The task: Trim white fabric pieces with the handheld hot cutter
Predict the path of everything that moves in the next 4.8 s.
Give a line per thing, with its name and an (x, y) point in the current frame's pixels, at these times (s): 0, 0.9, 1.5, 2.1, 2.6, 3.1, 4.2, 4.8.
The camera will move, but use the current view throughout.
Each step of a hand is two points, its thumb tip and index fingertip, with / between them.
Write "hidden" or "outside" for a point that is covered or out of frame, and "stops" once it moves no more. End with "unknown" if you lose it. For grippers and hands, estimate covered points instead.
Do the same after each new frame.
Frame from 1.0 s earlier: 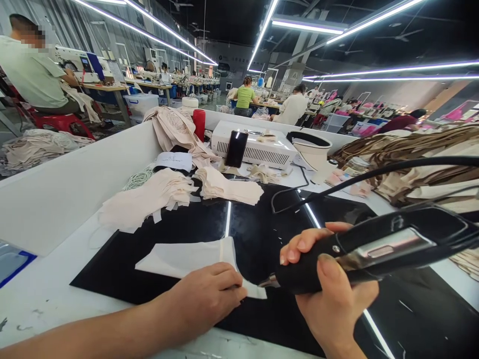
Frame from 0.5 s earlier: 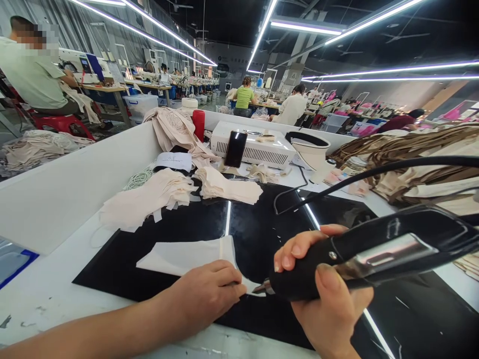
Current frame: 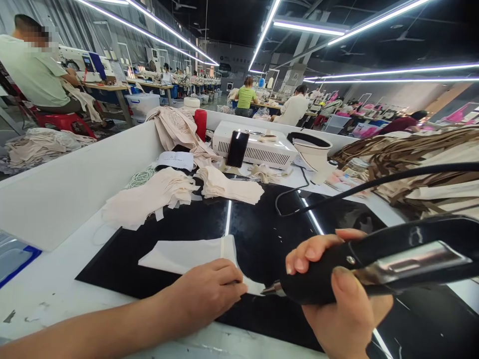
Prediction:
black handheld hot cutter: (382, 262) (378, 261) (357, 230) (341, 225) (328, 224) (322, 233) (343, 232) (349, 264)
white fabric piece: (198, 256) (197, 253) (230, 261) (207, 294) (204, 293) (205, 300) (233, 287) (218, 293)
left hand: (240, 294)/(248, 296) (239, 290)/(248, 293) (217, 272)/(222, 281) (238, 289)/(253, 267) (237, 286)/(247, 270) (239, 290)/(247, 270) (218, 283)/(230, 284) (227, 261)/(232, 263)
right hand: (330, 258)/(338, 234) (323, 257)/(332, 235) (314, 228)/(327, 214) (302, 226)/(312, 210) (292, 226)/(303, 211) (288, 232)/(299, 217) (297, 234)/(306, 215) (318, 267)/(318, 239)

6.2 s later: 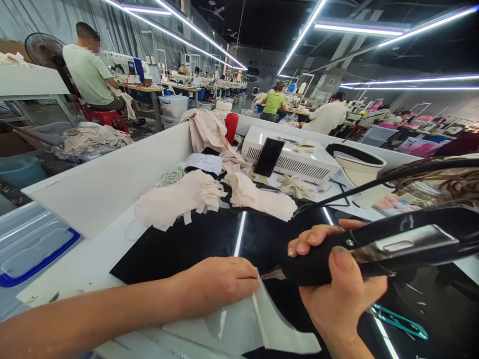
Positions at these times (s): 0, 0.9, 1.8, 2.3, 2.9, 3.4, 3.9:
black handheld hot cutter: (382, 247) (395, 259) (415, 275) (428, 284) outside outside outside
white fabric piece: (243, 321) (246, 321) (249, 324) (250, 326) (256, 327) (272, 329) (277, 333)
left hand: (250, 289)/(257, 293) (251, 287)/(255, 290) (255, 304)/(258, 306) (253, 301)/(261, 306) (261, 308)/(266, 309) (262, 324)/(270, 330) (261, 327)/(275, 332)
right hand: (331, 241)/(343, 226) (333, 248)/(350, 235) (353, 267)/(365, 245) (357, 271)/(368, 251) (444, 329)/(437, 286) (443, 348)/(452, 308) (441, 340)/(447, 302)

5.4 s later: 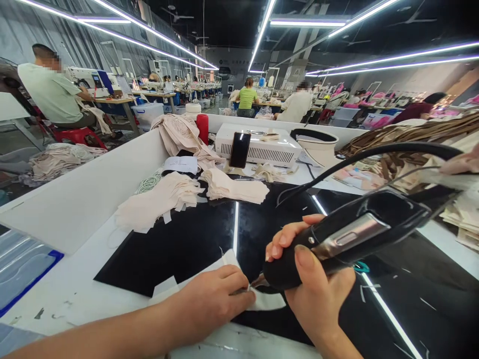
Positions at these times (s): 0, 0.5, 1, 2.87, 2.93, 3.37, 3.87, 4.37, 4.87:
black handheld hot cutter: hidden (385, 221) (469, 218) stops
white fabric piece: (253, 297) (236, 293) (233, 284) (224, 217) (224, 217) (229, 215) (234, 221) (237, 228) (240, 233)
left hand: (244, 299)/(254, 302) (243, 274)/(242, 272) (248, 247)/(244, 254) (225, 186)/(217, 200) (224, 186)/(217, 199) (219, 183)/(213, 192) (226, 198)/(219, 195) (228, 213)/(226, 215) (232, 219)/(232, 221)
right hand: (293, 240)/(305, 223) (305, 239)/(321, 218) unknown

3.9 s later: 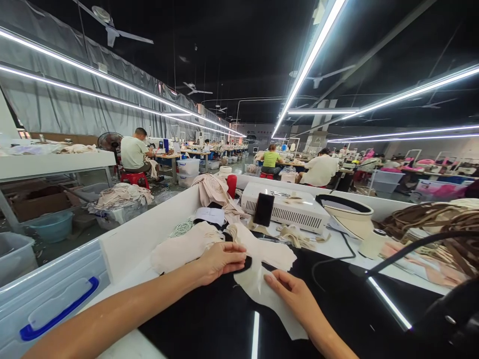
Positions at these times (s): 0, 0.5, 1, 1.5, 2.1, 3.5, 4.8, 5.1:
white fabric piece: (258, 285) (261, 296) (265, 305) (269, 310) (265, 309) (260, 251) stops
white fabric piece: hidden hidden hidden hidden hidden hidden (212, 291) (222, 309)
left hand: (252, 256)/(244, 251) (252, 274)/(250, 277) (255, 282)/(256, 286) (267, 299)/(257, 284) (266, 285)/(258, 286) unknown
right hand: (263, 274)/(270, 292) (269, 296)/(270, 309) (271, 293)/(274, 305) (265, 275)/(262, 283) (263, 272)/(257, 275) (283, 246)/(286, 240) (236, 308)/(230, 266) (236, 316)/(231, 294)

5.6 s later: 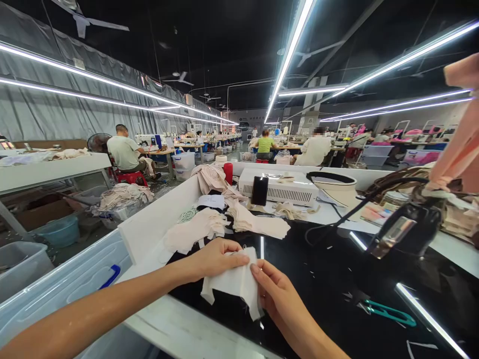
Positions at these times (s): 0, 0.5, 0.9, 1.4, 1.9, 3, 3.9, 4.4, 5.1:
black handheld hot cutter: (400, 233) (400, 233) (400, 233) (400, 233) (400, 233) (400, 233) (374, 245) (325, 255) (305, 254)
white fabric piece: (236, 282) (233, 272) (230, 263) (237, 283) (234, 283) (262, 285) (259, 289) stops
left hand: (251, 260)/(239, 266) (249, 249)/(239, 260) (247, 236)/(235, 250) (256, 253)/(248, 264) (248, 252)/(240, 266) (265, 316)/(268, 304) (288, 351)/(286, 341) (295, 341)/(285, 350) (292, 338)/(290, 350)
right hand: (252, 264)/(244, 272) (241, 287)/(247, 299) (230, 335)/(235, 340) (258, 284)/(247, 268) (235, 295)/(247, 308) (296, 280)/(268, 270) (378, 251)/(401, 232) (347, 270)/(363, 244) (328, 282)/(347, 251)

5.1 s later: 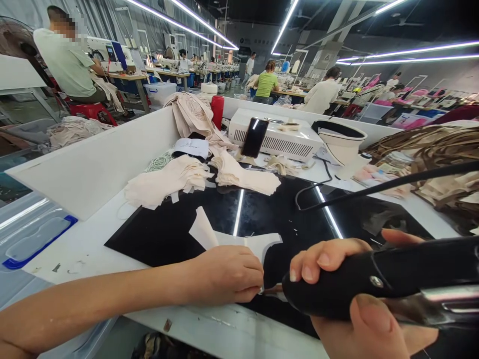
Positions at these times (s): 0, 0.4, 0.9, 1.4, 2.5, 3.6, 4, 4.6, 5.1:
black handheld hot cutter: hidden hidden hidden hidden hidden hidden (457, 228) (432, 223) (445, 220)
white fabric piece: (236, 243) (235, 241) (235, 242) (236, 243) (235, 244) (236, 261) (229, 278) stops
left hand: (261, 286)/(257, 294) (264, 284)/(255, 282) (257, 280)/(261, 287) (256, 289)/(256, 291) (256, 290)/(257, 293) (247, 314)/(250, 308) (272, 278)/(274, 272) (265, 279)/(270, 267) (267, 278)/(269, 267)
right hand: (363, 288)/(398, 234) (357, 285)/(394, 235) (358, 285)/(395, 236) (356, 281)/(393, 235) (347, 266)/(387, 228) (398, 241)/(456, 212) (359, 223)/(401, 201) (353, 226)/(397, 201) (360, 224)/(406, 201)

